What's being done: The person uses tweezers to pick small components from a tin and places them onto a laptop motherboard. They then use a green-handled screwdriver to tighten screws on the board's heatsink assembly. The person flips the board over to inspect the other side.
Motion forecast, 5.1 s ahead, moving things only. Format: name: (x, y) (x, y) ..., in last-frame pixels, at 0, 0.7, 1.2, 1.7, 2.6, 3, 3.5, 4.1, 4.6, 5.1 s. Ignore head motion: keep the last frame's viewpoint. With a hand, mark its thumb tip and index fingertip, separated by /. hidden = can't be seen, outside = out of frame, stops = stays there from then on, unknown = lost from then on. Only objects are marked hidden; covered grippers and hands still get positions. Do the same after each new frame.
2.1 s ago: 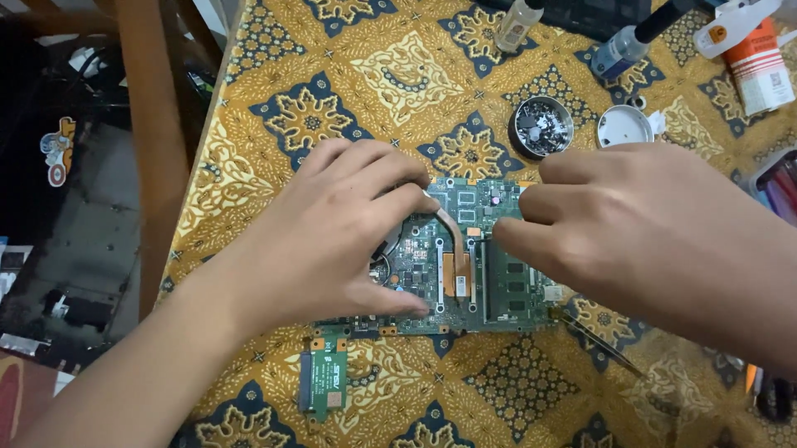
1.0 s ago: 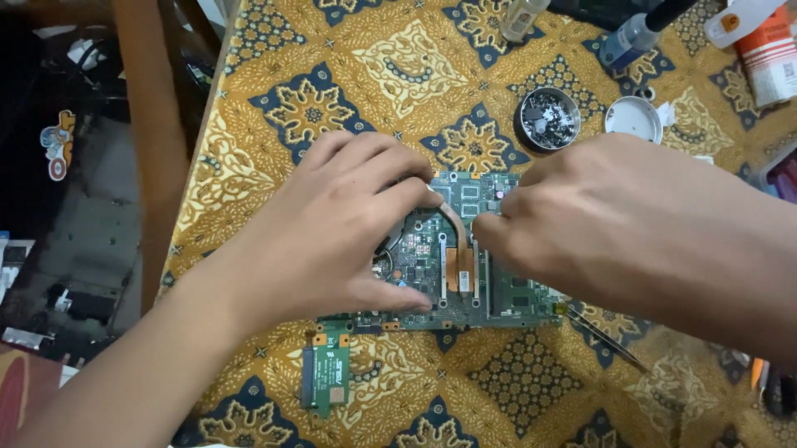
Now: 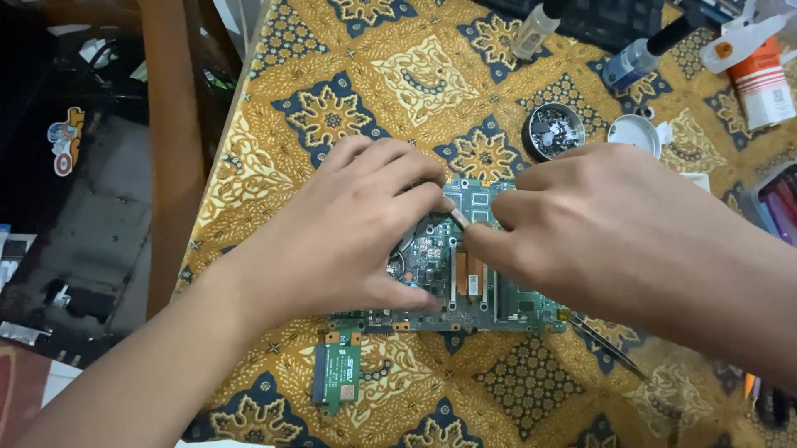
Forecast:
green laptop motherboard with fan and heatsink: (438, 261) (437, 264) (441, 267) (455, 260) (467, 261) (479, 258) (475, 258) (455, 257) (453, 268) (485, 308)
green-handled screwdriver: hidden hidden hidden (644, 305) (620, 339) (675, 328) (670, 337) (729, 355) outside outside
left hand: (434, 314)/(437, 211) (436, 318)/(443, 211) (439, 319)/(443, 206) (450, 231)/(459, 193) (447, 212)/(478, 207) (458, 289)/(489, 284) (437, 302)/(487, 277) (408, 294)/(373, 163) (461, 291)/(435, 179) (478, 324)/(440, 260)
right hand: (532, 242)/(519, 248) (512, 226)/(540, 263) (507, 223)/(527, 253) (553, 325)/(571, 292) (525, 339)/(536, 294) (598, 344)/(591, 292) (603, 366)/(621, 305) (559, 339)/(598, 272) (506, 310)/(569, 241) (549, 346)/(563, 262)

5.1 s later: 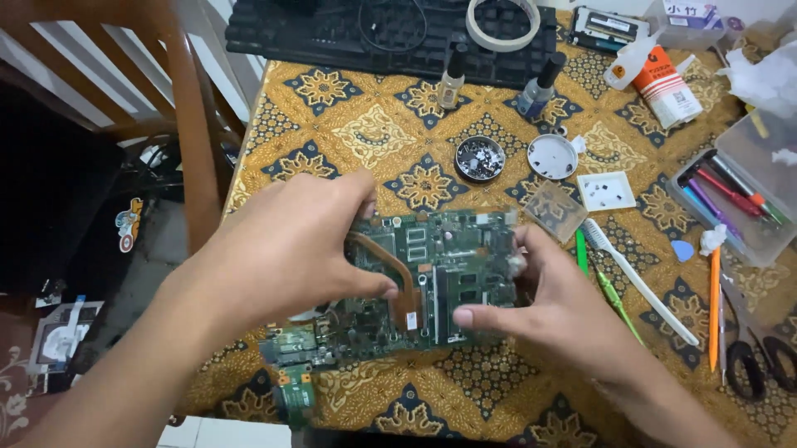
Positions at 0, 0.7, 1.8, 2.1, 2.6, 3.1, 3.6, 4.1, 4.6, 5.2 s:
green laptop motherboard with fan and heatsink: (401, 286) (472, 382) (417, 344) (419, 349) (406, 358) (411, 349) (418, 337) (414, 337) (431, 335) (442, 330)
left hand: (392, 296)/(348, 246) (347, 346)/(355, 346) (287, 393)/(293, 309) (292, 392)/(301, 335) (253, 394)/(289, 364) (277, 287)/(340, 322) (299, 315)/(316, 258) (255, 257)/(301, 222) (302, 281)/(315, 228) (304, 305)/(305, 215)
right hand: (457, 312)/(479, 251) (513, 346)/(517, 322) (523, 362)/(510, 381) (527, 368)/(512, 389) (527, 407)/(510, 412) (527, 384)/(545, 387) (540, 369)/(513, 357) (544, 361)/(502, 363) (550, 370)/(519, 366) (575, 361)/(566, 316)

